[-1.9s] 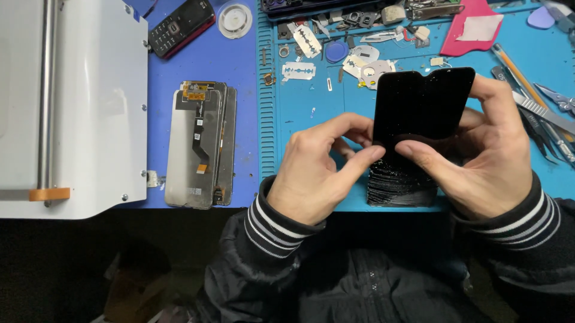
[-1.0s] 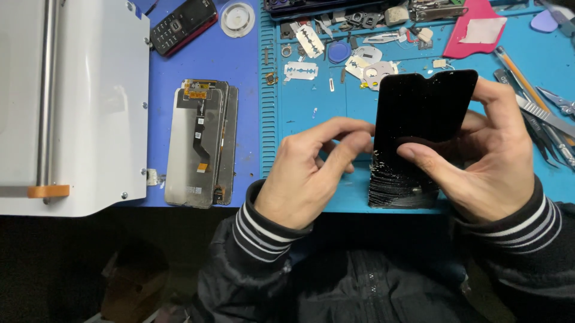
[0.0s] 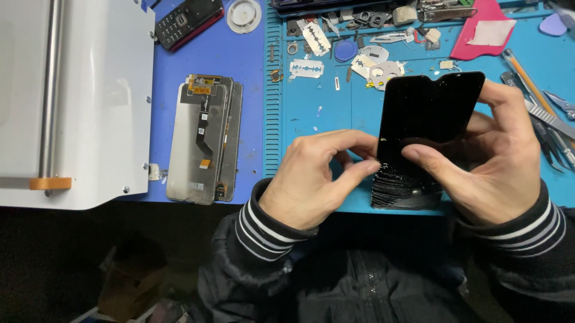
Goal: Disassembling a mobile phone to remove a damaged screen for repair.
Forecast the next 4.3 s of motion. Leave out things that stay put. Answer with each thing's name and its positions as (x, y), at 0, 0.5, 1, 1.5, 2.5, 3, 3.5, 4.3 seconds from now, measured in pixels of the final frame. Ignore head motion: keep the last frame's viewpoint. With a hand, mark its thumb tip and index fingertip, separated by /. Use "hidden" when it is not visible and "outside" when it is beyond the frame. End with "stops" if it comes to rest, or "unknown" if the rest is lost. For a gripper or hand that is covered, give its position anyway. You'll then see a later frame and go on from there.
left hand: (375, 163)/(382, 154) (380, 162)/(375, 159) (385, 155)/(375, 159) (389, 151)/(378, 161) (394, 205)/(386, 107) (378, 175)/(386, 129) (380, 159)/(376, 161) (386, 220)/(388, 149)

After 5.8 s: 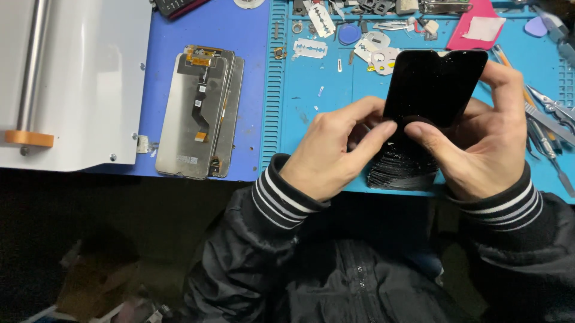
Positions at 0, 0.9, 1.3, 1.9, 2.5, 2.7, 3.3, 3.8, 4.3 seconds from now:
cracked black phone screen: (422, 118) (420, 117) (424, 118) (428, 117) (434, 112) (436, 111) (433, 111) (435, 111) (437, 115)
left hand: (391, 126)/(392, 125) (379, 132)/(393, 114) (380, 134)/(393, 114) (382, 135)/(395, 110) (389, 134)/(402, 109) (390, 136)/(404, 110) (390, 133)/(403, 108) (394, 134)/(403, 108) (395, 137)/(404, 112)
right hand: (408, 125)/(464, 69) (395, 141)/(452, 78) (391, 132)/(444, 85) (394, 151)/(440, 90) (405, 179)/(433, 94) (419, 131)/(453, 68) (418, 167)/(446, 113) (435, 172)/(452, 123) (445, 180)/(456, 138)

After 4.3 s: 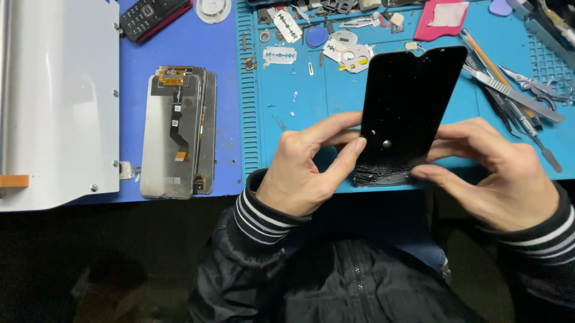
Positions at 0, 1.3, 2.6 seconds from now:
right hand: (422, 179)/(427, 136) (429, 154)/(429, 145) (437, 136)/(436, 129)

